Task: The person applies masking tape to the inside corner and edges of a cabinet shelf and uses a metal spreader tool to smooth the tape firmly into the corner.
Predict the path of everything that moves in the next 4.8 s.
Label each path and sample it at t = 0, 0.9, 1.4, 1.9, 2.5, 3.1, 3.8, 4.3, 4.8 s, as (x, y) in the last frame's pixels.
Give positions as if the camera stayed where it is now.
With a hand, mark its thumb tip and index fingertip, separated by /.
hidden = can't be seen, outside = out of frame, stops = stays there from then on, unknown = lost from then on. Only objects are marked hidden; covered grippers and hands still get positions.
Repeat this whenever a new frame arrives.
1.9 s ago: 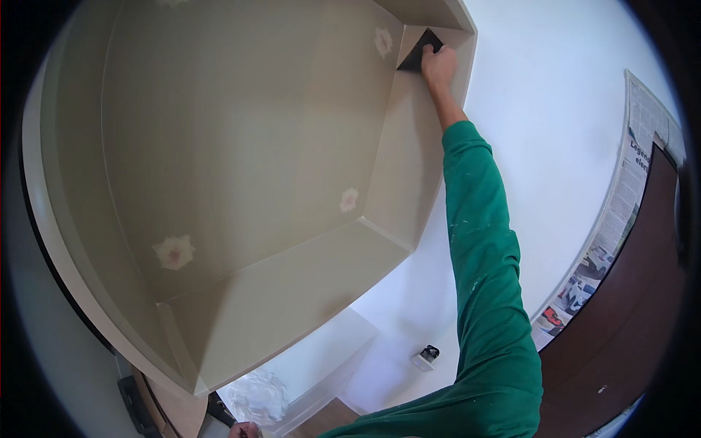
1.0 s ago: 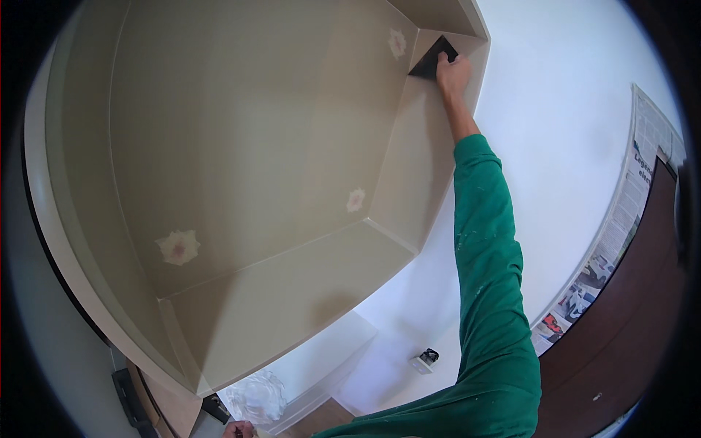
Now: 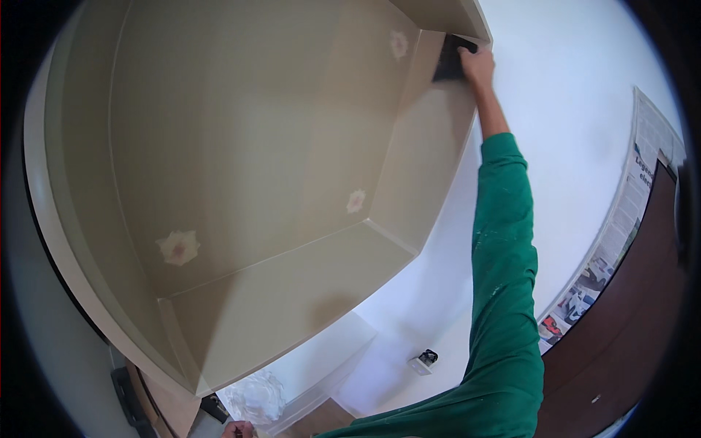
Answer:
dark metal spreader: (451, 59) (453, 56) (459, 96) (373, 374) (321, 390) (257, 408) (246, 407) (251, 410) (255, 415)
left hand: (246, 426)/(248, 431) (258, 423)/(258, 426) (261, 423)/(262, 426) (337, 392)/(333, 384) (315, 409)/(305, 404) (268, 435)/(257, 423) (259, 435)/(249, 425) (260, 436)/(251, 426) outside/(255, 432)
right hand: (456, 46)/(465, 47) (454, 40)/(465, 41) (454, 82)/(448, 74) (378, 366)/(370, 357) (424, 48)/(421, 40) (449, 50)/(448, 41) (446, 33)/(441, 24) (440, 35)/(433, 28) (427, 31)/(417, 21)

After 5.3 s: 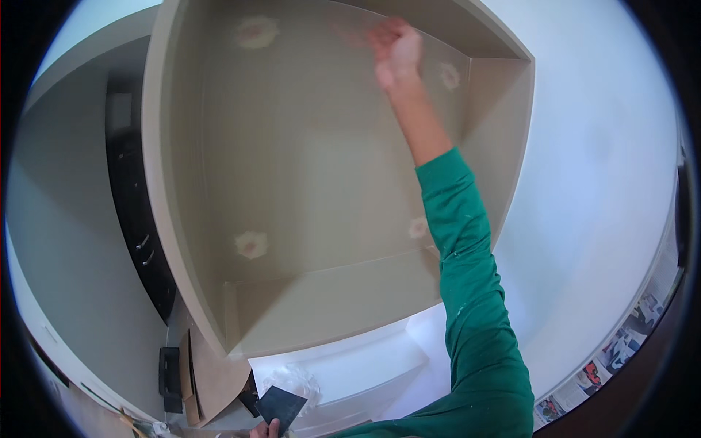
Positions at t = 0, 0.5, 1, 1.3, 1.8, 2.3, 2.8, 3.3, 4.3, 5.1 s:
dark metal spreader: (280, 407) (294, 409) (358, 399) (492, 101) (442, 29) (441, 47) (446, 279) (370, 290) (358, 296) (389, 404)
roll of masking tape: hidden hidden (338, 432) (327, 430) (295, 437) outside (288, 432) outside (289, 434) (273, 432)
left hand: (282, 431)/(272, 423) (285, 426)/(284, 428) (341, 417)/(346, 414) (328, 420)/(329, 417) (284, 423)/(288, 427) (274, 421)/(275, 422) (286, 419)/(284, 419) (287, 427)/(287, 427) (285, 424)/(285, 423) (262, 423)/(263, 422)
right hand: (397, 25)/(390, 22) (323, 314)/(293, 285) (374, 400)/(383, 392) (497, 115)/(503, 109) (455, 40)/(448, 32) (458, 57)/(452, 46) (456, 295)/(434, 281) (394, 304)/(373, 289) (423, 337)/(421, 329) (394, 395)/(393, 390)

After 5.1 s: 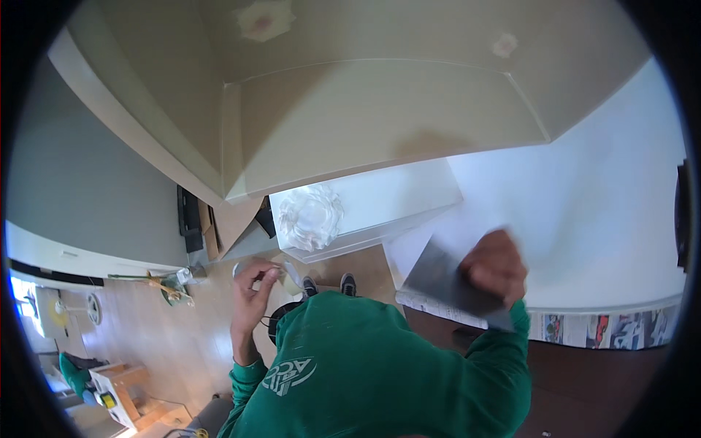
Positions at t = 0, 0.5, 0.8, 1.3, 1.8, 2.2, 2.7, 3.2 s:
dark metal spreader: (449, 281) (324, 207) (325, 210) (325, 210) (325, 210) (325, 210) (325, 210) hidden
roll of masking tape: (289, 281) (277, 279) (311, 278) (338, 270) (355, 251) (367, 259) (362, 260) (384, 271)
left hand: (277, 270)/(278, 268) (264, 274)/(263, 268) (300, 271)/(296, 254) (332, 256)/(337, 241) (359, 268)/(365, 221) (354, 244)/(358, 203) (351, 250)/(368, 221) (381, 260)/(412, 232)
right hand: (451, 264)/(457, 261) (343, 203)/(349, 194) (336, 262)/(332, 245) (339, 278)/(339, 234) (362, 278)/(365, 222) (370, 282)/(381, 223) (470, 277)/(478, 268) (435, 282)/(442, 244)

